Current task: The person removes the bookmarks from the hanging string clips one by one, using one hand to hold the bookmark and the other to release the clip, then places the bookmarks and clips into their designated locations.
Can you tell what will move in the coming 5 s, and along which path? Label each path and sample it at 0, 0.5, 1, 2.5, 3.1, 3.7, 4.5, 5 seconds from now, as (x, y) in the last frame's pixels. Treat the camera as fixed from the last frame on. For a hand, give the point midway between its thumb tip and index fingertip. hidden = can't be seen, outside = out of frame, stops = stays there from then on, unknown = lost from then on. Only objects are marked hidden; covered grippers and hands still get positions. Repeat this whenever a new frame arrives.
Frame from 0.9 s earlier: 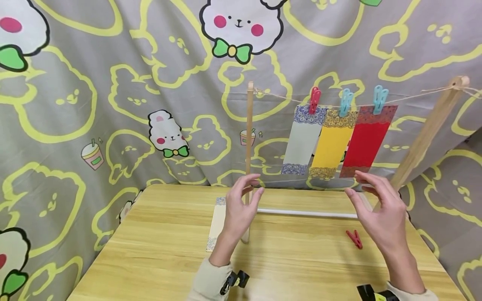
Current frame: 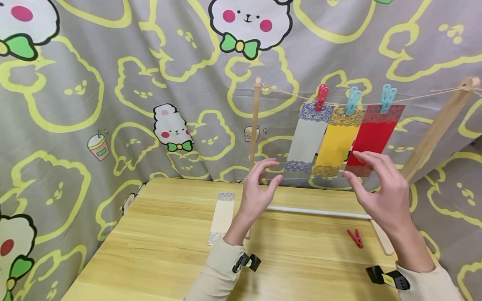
left hand: (282, 171) (290, 167) (298, 163) (299, 160) (298, 161) stops
right hand: (352, 166) (353, 155) (346, 148) (331, 122) (326, 101) (327, 87) (325, 84) (323, 86)

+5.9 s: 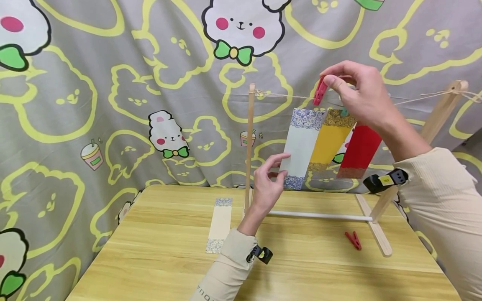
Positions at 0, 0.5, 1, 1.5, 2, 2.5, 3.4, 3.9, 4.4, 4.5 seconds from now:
pale blue bookmark: (301, 149) (294, 153) (289, 154) (285, 155) (279, 155) (271, 155) (256, 156) (249, 159) (239, 161) (237, 163)
red clothespin: (320, 92) (326, 84) (330, 75) (332, 73) (339, 67) (346, 75) (355, 95) (358, 108) (365, 119) (366, 121)
left hand: (288, 165) (283, 169) (279, 170) (276, 170) (269, 171) (261, 170) (247, 173) (240, 175) (230, 178) (228, 179)
right hand: (325, 76) (332, 68) (339, 59) (340, 56) (350, 50) (359, 58) (371, 81) (376, 97) (384, 108) (387, 110)

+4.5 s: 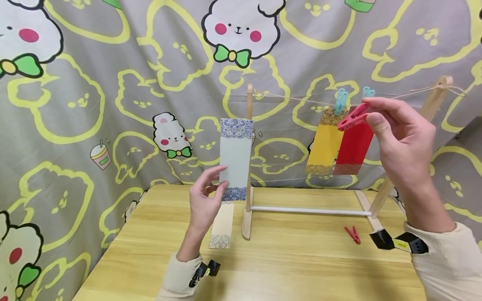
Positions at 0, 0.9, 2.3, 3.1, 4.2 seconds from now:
pale blue bookmark: (236, 160) (215, 167) (192, 174) (195, 178) (192, 179)
red clothespin: (354, 117) (363, 135) (385, 173) (391, 183) (386, 186)
left hand: (227, 175) (208, 184) (186, 192) stops
right hand: (372, 106) (383, 130) (405, 170) (412, 180) (402, 180)

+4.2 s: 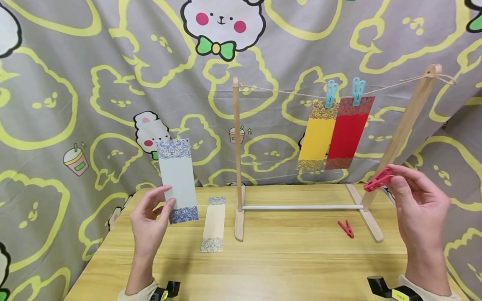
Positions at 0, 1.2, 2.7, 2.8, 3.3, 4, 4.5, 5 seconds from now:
red clothespin: (379, 180) (366, 185) (354, 188) (353, 188) (349, 189) (347, 191) (345, 192) (344, 194)
right hand: (395, 174) (379, 179) (365, 181) (363, 181) (359, 184) (356, 184) (353, 186) (350, 188)

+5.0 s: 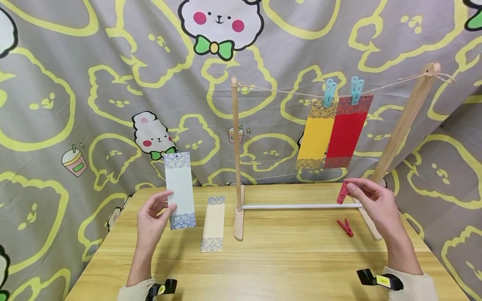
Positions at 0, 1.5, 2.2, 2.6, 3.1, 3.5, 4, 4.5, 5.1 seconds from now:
pale blue bookmark: (180, 191) (181, 194) (182, 197) (183, 199) (184, 201) (184, 202) stops
red clothespin: (343, 193) (338, 197) (335, 200) (335, 201) (334, 204) (333, 206) (332, 209) (332, 212) (331, 214)
left hand: (172, 201) (172, 203) (174, 206) (174, 207) (175, 208) stops
right hand: (349, 188) (344, 191) (341, 192) (340, 194) (339, 196) (338, 198) (335, 201) (334, 204) (333, 205)

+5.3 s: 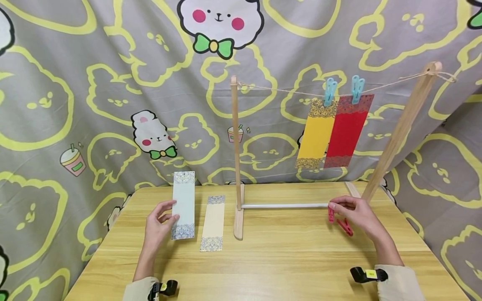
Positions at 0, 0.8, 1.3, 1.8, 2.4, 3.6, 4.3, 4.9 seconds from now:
pale blue bookmark: (184, 206) (185, 208) (185, 210) (186, 212) (186, 214) (186, 218) (187, 220) (189, 221)
red clothespin: (331, 213) (330, 216) (329, 217) (329, 219) (329, 220) (328, 223) stops
left hand: (175, 210) (176, 212) (176, 214) (177, 215) (177, 216) (179, 220) (180, 222) (181, 224)
right hand: (333, 204) (331, 207) (331, 208) (330, 210) (329, 212) (327, 215) (326, 216) (324, 218)

